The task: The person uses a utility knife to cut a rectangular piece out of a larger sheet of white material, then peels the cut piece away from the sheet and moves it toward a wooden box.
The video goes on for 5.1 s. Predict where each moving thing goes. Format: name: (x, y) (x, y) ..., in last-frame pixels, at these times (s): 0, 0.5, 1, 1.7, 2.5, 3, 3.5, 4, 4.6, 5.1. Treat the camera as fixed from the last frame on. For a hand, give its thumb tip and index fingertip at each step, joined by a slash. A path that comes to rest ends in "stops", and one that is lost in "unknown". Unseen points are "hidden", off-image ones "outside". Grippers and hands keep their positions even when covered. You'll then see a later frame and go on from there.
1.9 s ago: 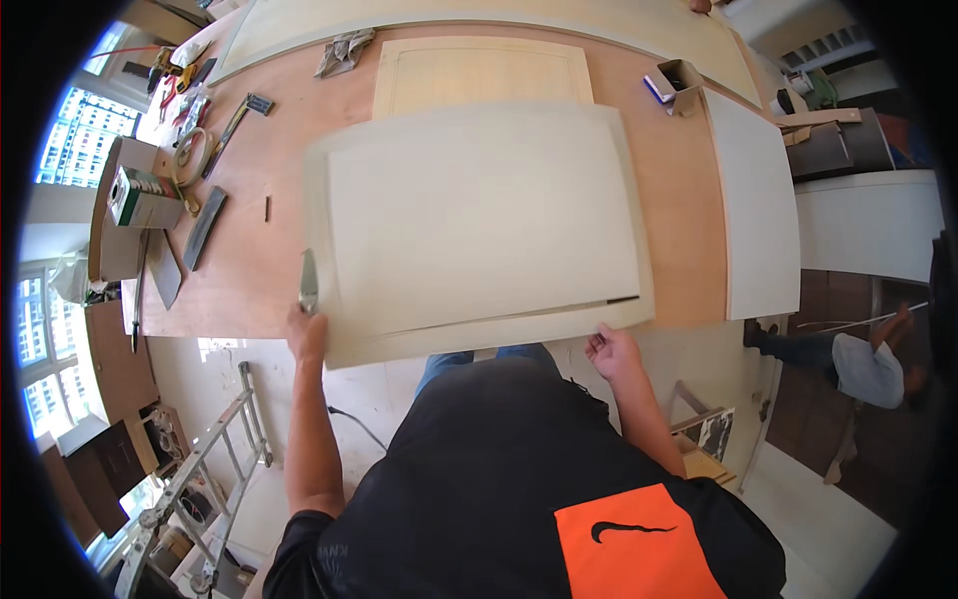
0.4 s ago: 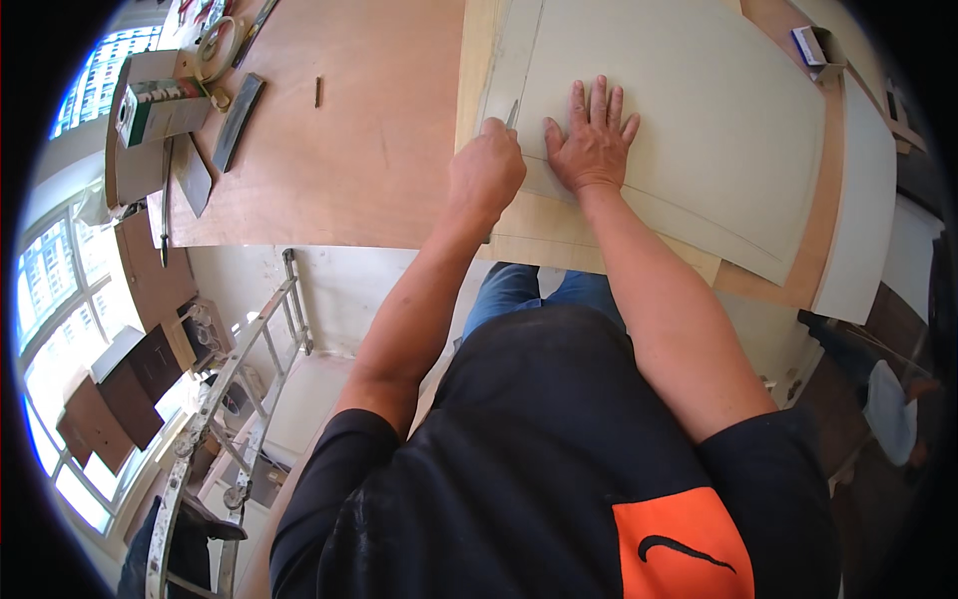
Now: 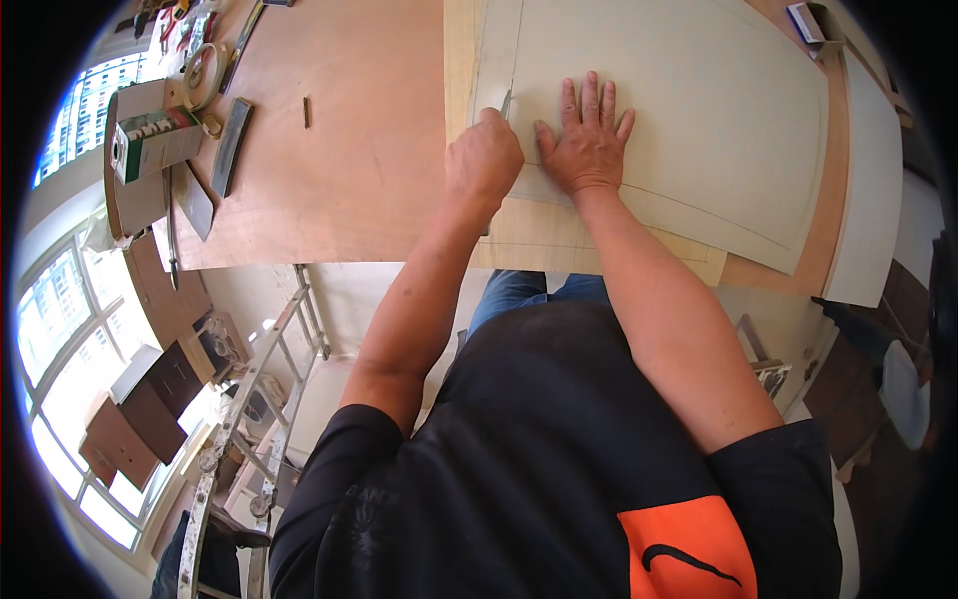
silver utility knife: (506, 106) (504, 122) (499, 142) (496, 165) (497, 156) (500, 153) (498, 161) (498, 166) (497, 154) (498, 165)
left hand: (503, 129)/(493, 135) (507, 145)/(496, 156) (503, 164)/(489, 173) (500, 183)/(488, 194) (501, 174)/(487, 184) (499, 174)/(490, 183) (502, 179)/(489, 190) (499, 184)/(487, 194) (500, 171)/(487, 182) (500, 185)/(489, 196)

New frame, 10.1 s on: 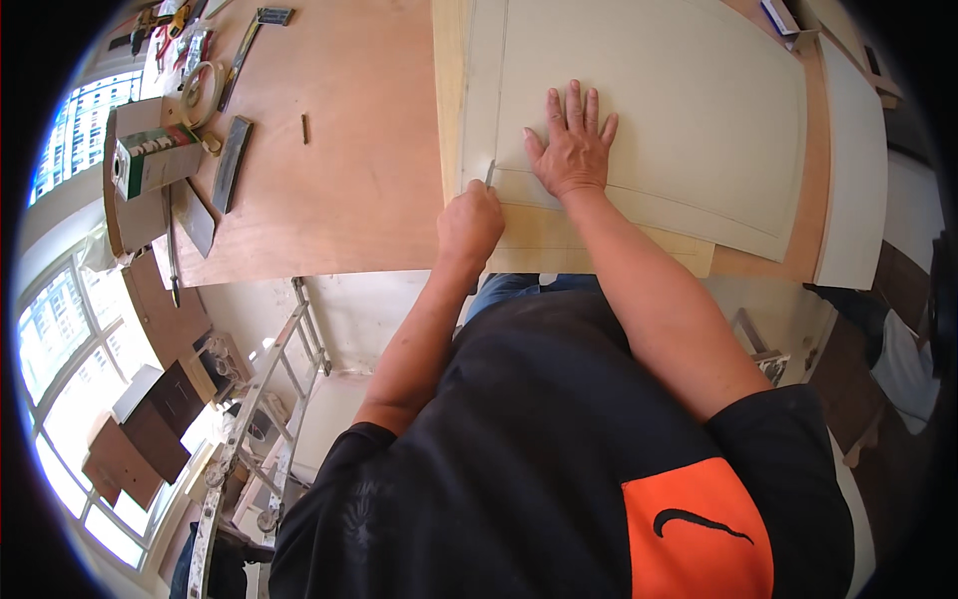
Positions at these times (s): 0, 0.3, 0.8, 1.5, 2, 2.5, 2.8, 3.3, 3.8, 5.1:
silver utility knife: (489, 175) (489, 164) (491, 181) (490, 151) (490, 177) (491, 154) (490, 163) (489, 179) (489, 160) (482, 175)
left hand: (494, 190)/(481, 202) (493, 180)/(480, 192) (494, 191)/(483, 203) (492, 166)/(481, 179) (489, 189)/(478, 198) (491, 169)/(480, 181) (493, 179)/(481, 192) (492, 195)/(482, 206) (491, 174)/(480, 187) (485, 187)/(476, 203)

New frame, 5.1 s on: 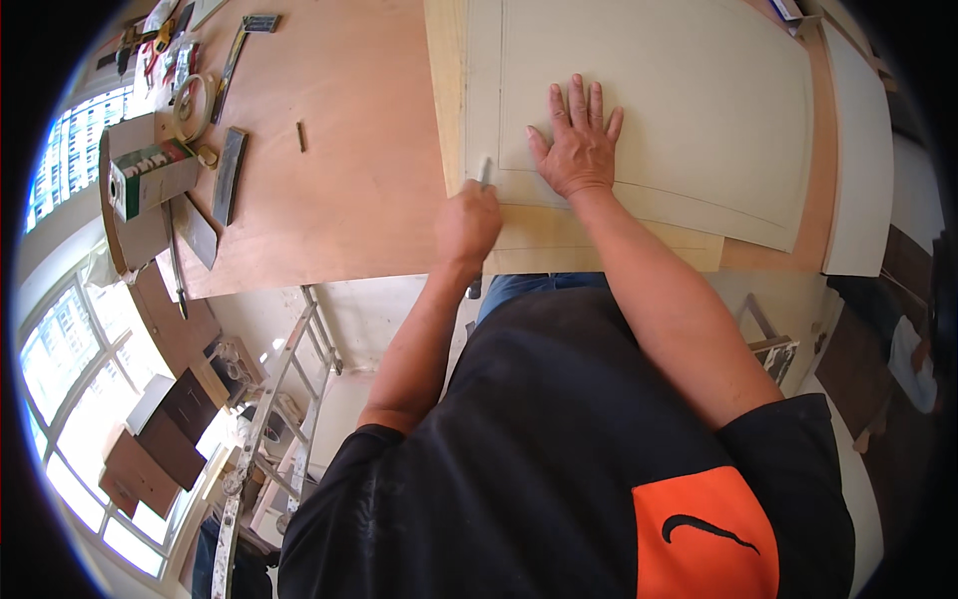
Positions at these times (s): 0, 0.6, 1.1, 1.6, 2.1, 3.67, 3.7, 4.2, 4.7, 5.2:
silver utility knife: (485, 174) (457, 149) (480, 160) (505, 165) (501, 168) (500, 167) (497, 166) (480, 151) (492, 142) (491, 159)
left hand: (488, 185)/(479, 201) (463, 164)/(451, 174) (471, 169)/(453, 167) (483, 164)/(475, 157) (483, 169)/(472, 161) (483, 168)/(471, 160) (481, 168)/(470, 161) (479, 163)/(462, 165) (492, 152)/(478, 158) (493, 174)/(482, 187)
right hand: (533, 128)/(556, 87) (555, 145)/(571, 104) (583, 144)/(633, 137) (584, 142)/(638, 139) (584, 144)/(638, 141) (585, 144)/(640, 141) (585, 145)/(640, 141) (587, 145)/(638, 141) (554, 134)/(575, 96) (544, 132)/(564, 90)

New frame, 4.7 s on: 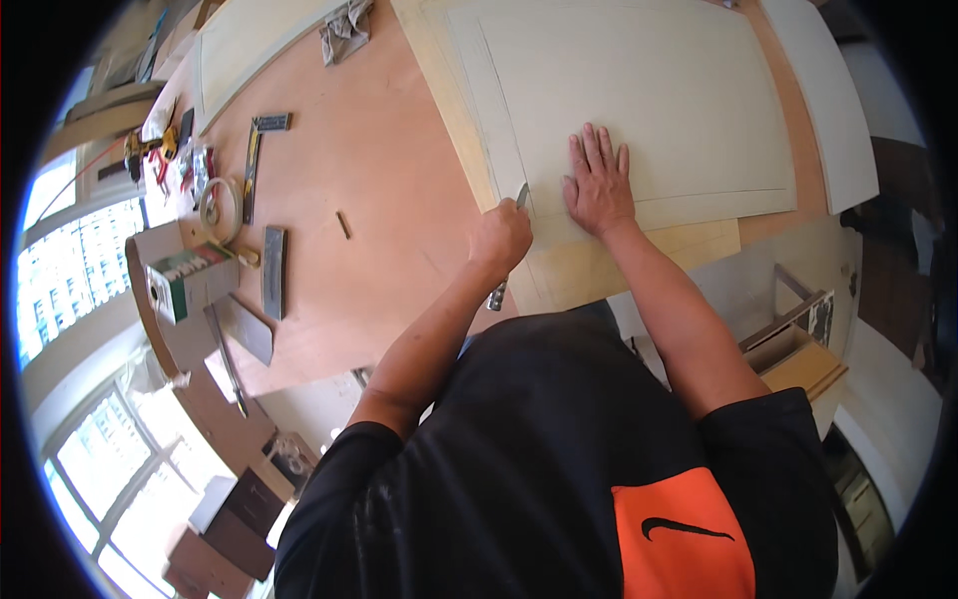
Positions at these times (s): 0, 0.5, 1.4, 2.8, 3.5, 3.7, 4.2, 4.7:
silver utility knife: (521, 198) (521, 214) (519, 202) (438, 259) stops
white rectangular sheet panel: (636, 105) (636, 105) (636, 105) (646, 92) (656, 86) (666, 90) (677, 104) (668, 95)
white sheet border frame: (671, 208) (671, 208) (671, 208) (680, 221) (691, 218) (706, 214) (725, 232) (724, 229)
left hand: (521, 208)/(510, 216) (528, 227)/(521, 241) (521, 213)/(514, 225) (531, 228)/(512, 216) (521, 204)/(519, 219) (544, 197)/(541, 198) (561, 206)/(560, 203) (575, 197)/(572, 185)
right hand: (568, 177)/(575, 137) (559, 177)/(565, 135) (560, 177)/(566, 136) (714, 189)/(750, 190) (751, 185)/(734, 173) (743, 184)/(729, 172) (668, 210)/(649, 200) (665, 213)/(647, 209)

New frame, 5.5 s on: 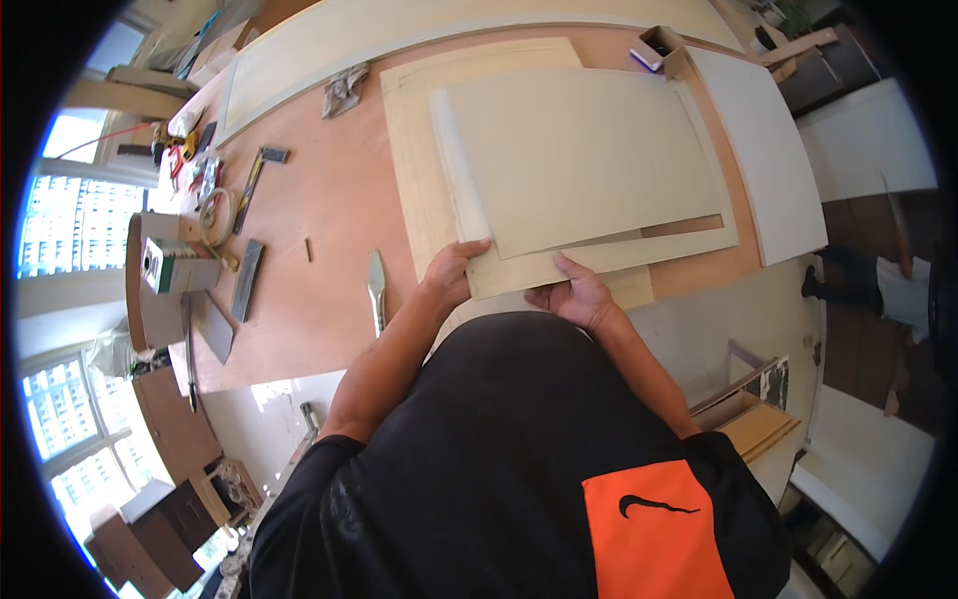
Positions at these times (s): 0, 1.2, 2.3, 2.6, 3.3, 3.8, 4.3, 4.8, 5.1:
white rectangular sheet panel: (587, 157) (591, 152) (542, 110) (489, 142) (715, 221) (791, 390) (722, 481) (689, 479) (674, 504)
white sheet border frame: (614, 256) (590, 260) (677, 264) (677, 264) (677, 264) (677, 264) (677, 264) hidden hidden
left hand: (488, 239)/(505, 241) (483, 242)/(492, 247) (403, 205)/(439, 194) (393, 236)/(413, 220) (592, 200)/(608, 190) (766, 295)/(766, 283) (760, 387)/(753, 388) (737, 446)/(732, 447) (719, 489)/(714, 486)
right hand: (563, 251)/(537, 253) (645, 191)/(629, 190) (636, 160)/(620, 149) (566, 142)/(555, 148) (732, 315)/(727, 297) (741, 445)/(749, 429) (689, 489)/(694, 483) (630, 484)/(634, 477) (613, 542)/(620, 539)

